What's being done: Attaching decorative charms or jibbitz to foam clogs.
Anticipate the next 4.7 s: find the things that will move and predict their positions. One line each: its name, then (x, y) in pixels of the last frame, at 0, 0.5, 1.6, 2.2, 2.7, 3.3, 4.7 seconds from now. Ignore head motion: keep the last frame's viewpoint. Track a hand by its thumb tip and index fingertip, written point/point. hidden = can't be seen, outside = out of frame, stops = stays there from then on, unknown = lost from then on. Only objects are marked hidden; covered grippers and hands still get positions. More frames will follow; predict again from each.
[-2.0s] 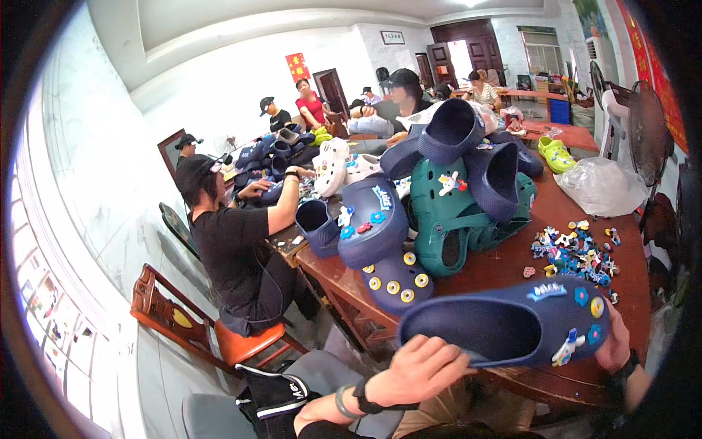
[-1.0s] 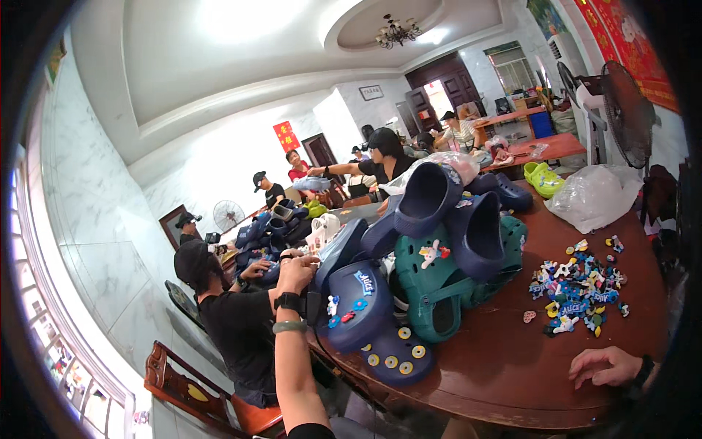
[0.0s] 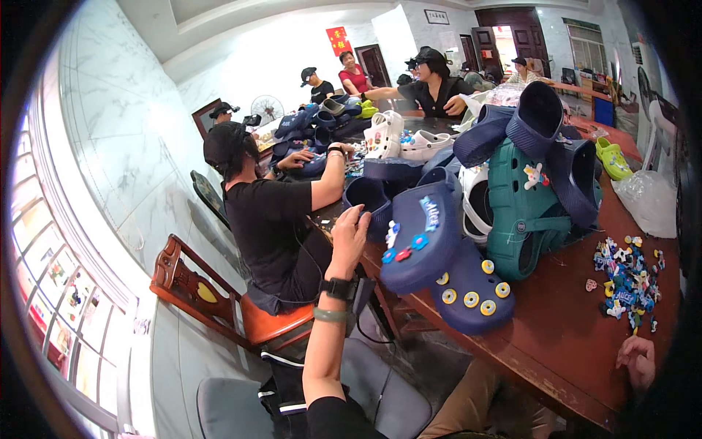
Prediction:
navy clog with Alice, blue flower and red charms: (422, 234) (405, 237) (436, 175) stops
left hand: (364, 213)/(361, 204) (412, 266)/(360, 228) (467, 342)/(461, 261) (449, 378)/(400, 272) (400, 272)/(441, 244) (563, 357)/(572, 343) (573, 377)/(588, 330)
right hand: (635, 356)/(625, 356) (633, 368)/(621, 366) (611, 395)/(607, 385) (654, 345)/(635, 327) (662, 325)/(635, 320) (615, 376)/(598, 387) (636, 306)/(653, 291)

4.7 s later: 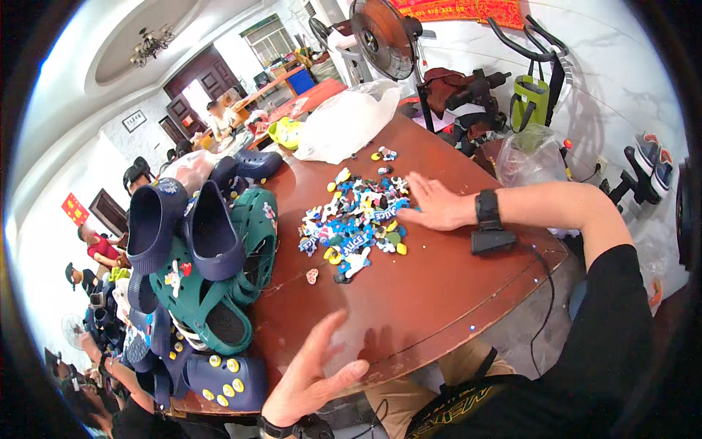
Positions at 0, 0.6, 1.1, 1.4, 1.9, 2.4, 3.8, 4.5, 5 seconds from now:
navy clog with open holes: (156, 224) (156, 224) (156, 224) (156, 224) (156, 224) (156, 224) (156, 224) (156, 224) (138, 215)
heap of colorful charms: (356, 219) (356, 219) (355, 225) (345, 228) (347, 235) (362, 236) (365, 225) stops
small black and white square charm: (168, 188) hidden hidden hidden hidden hidden hidden hidden (153, 162)
light blue Alice banner charm: hidden (168, 188) (168, 188) hidden hidden hidden hidden hidden (146, 183)
left hand: (364, 365)/(340, 314) (365, 320)/(308, 274) (362, 306)/(292, 268) (374, 298)/(317, 243) (373, 275)/(303, 247) (373, 270)/(309, 245) (355, 301)/(315, 262) (191, 269)/(149, 237) (153, 278)/(137, 286)
right hand: (397, 215)/(410, 176) (373, 147)/(381, 140) (343, 184)/(341, 193) (345, 194)/(334, 198) (330, 221)/(320, 202) (343, 222)/(333, 224) (417, 335)/(419, 328) (418, 348)/(418, 337) (416, 347)/(416, 336)

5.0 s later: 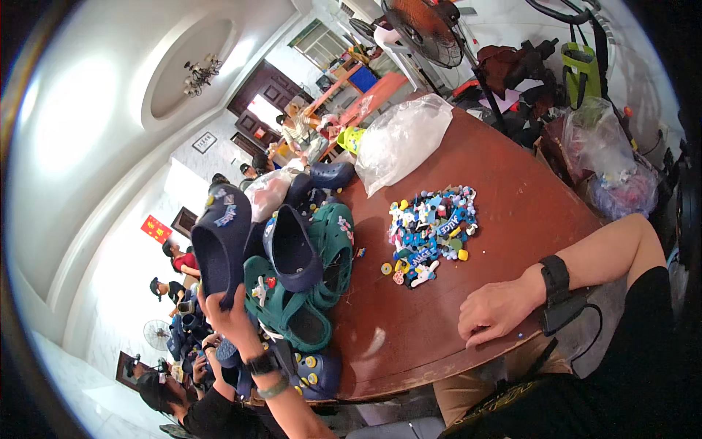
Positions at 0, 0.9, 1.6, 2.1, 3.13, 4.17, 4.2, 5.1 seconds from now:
navy clog with open holes: (222, 241) (441, 323) (437, 323) (433, 325) (432, 314) (424, 315) stops
white and yellow figure charm: hidden (449, 280) (450, 275) (438, 246) hidden hidden hidden hidden
small black and white square charm: (228, 200) (489, 299) (490, 295) (487, 295) (469, 278) stops
light blue Alice banner charm: (225, 216) (464, 328) (480, 313) (475, 317) (460, 304) (459, 303) (460, 304) (444, 312)
left hand: (240, 292)/(226, 299) (446, 368)/(420, 359) (448, 352)/(424, 354) (449, 352)/(424, 354) (444, 349)/(421, 349) (444, 348)/(420, 348) (444, 349)/(421, 348) (438, 353)/(411, 355)
right hand: (470, 349)/(473, 338) (464, 285)/(455, 272) (458, 294)/(448, 282) (433, 251)/(452, 261) (464, 261)/(459, 238) (476, 229)/(472, 220) (476, 230)/(471, 221) (465, 305)/(462, 283)

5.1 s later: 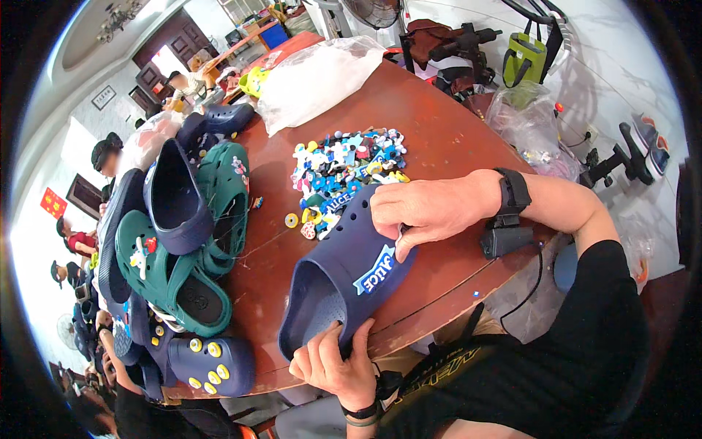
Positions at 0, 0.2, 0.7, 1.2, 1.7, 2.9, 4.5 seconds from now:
navy clog with open holes: (346, 272) (346, 273) (343, 279) (342, 279) (345, 277) (350, 277) (339, 286)
light blue Alice banner charm: (375, 271) (377, 270) (405, 244) (412, 251) (412, 259) (418, 276) hidden
left hand: (369, 322)/(339, 328) (369, 322)/(340, 328) (375, 310)/(350, 314) (376, 312)/(352, 316) (376, 312)/(353, 316) (378, 315)/(354, 321) (358, 328)/(332, 332)
right hand: (402, 262)/(398, 235) (402, 260)/(402, 232) (408, 250)/(399, 234) (419, 262)/(411, 245) (421, 266)/(406, 258) (418, 281)/(421, 268) (418, 184)/(412, 177)

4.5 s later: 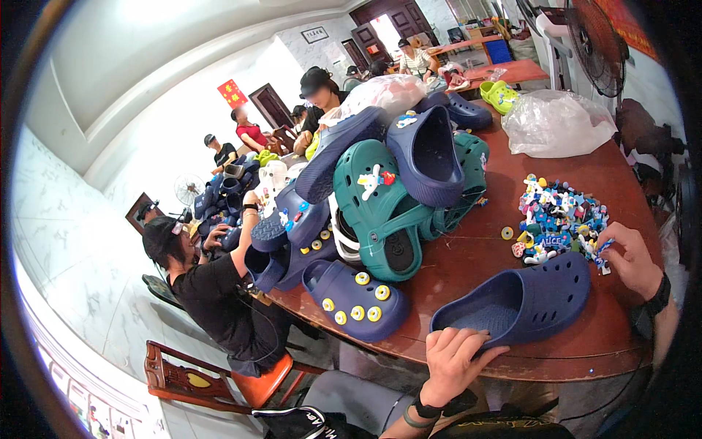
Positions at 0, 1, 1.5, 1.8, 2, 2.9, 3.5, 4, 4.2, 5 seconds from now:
navy clog with open holes: (516, 304) (516, 302) (514, 303) (514, 302) (514, 302) (514, 302) (511, 301) (510, 300) (513, 301) (507, 322)
dark blue ALICE banner charm: (603, 251) (563, 289) (570, 282) (575, 282) (574, 281) (573, 282) (563, 272) (537, 313) (540, 317) hidden
left hand: (501, 346)/(486, 337) (502, 345)/(487, 337) (503, 345)/(488, 336) (502, 345)/(487, 336) (503, 345)/(487, 336) (502, 345)/(486, 335) (489, 346)/(475, 334) (508, 339)/(492, 330) (504, 345)/(489, 336) (479, 362)/(465, 348)
right hand: (600, 261)/(601, 253) (562, 317)/(568, 300) (578, 300)/(581, 287) (580, 298)/(583, 284) (582, 294)/(584, 282) (582, 294)/(584, 282) (567, 288)/(568, 279) (551, 329)/(543, 315) (552, 334)/(546, 317) (580, 245)/(580, 243)

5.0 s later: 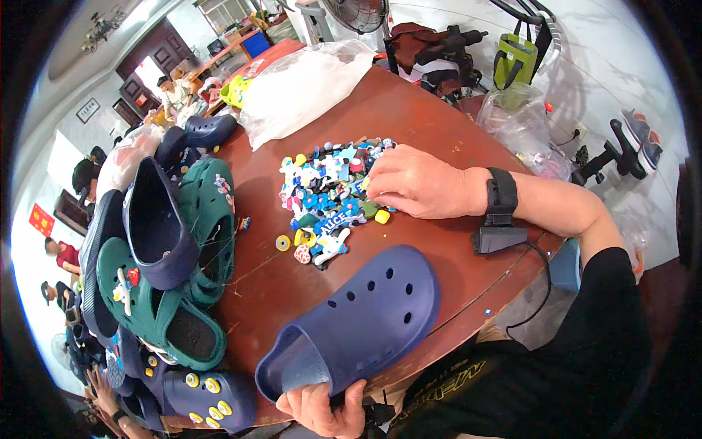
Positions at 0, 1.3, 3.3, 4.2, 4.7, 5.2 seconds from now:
navy clog with open holes: (351, 326) (329, 318) hidden (332, 307) (321, 320) (321, 324)
white rabbit charm with blue hat: hidden (360, 317) hidden (360, 294) (357, 298) (361, 309)
left hand: (358, 377)/(328, 381) (366, 344)/(338, 360) (353, 334)/(327, 326) (338, 355)/(313, 350) outside/(239, 438) outside/(238, 422)
right hand: (379, 200)/(378, 197) (388, 331)/(367, 318) (452, 263)/(428, 259) (377, 301)/(321, 258) (366, 307)/(316, 260) (376, 314)/(312, 265)

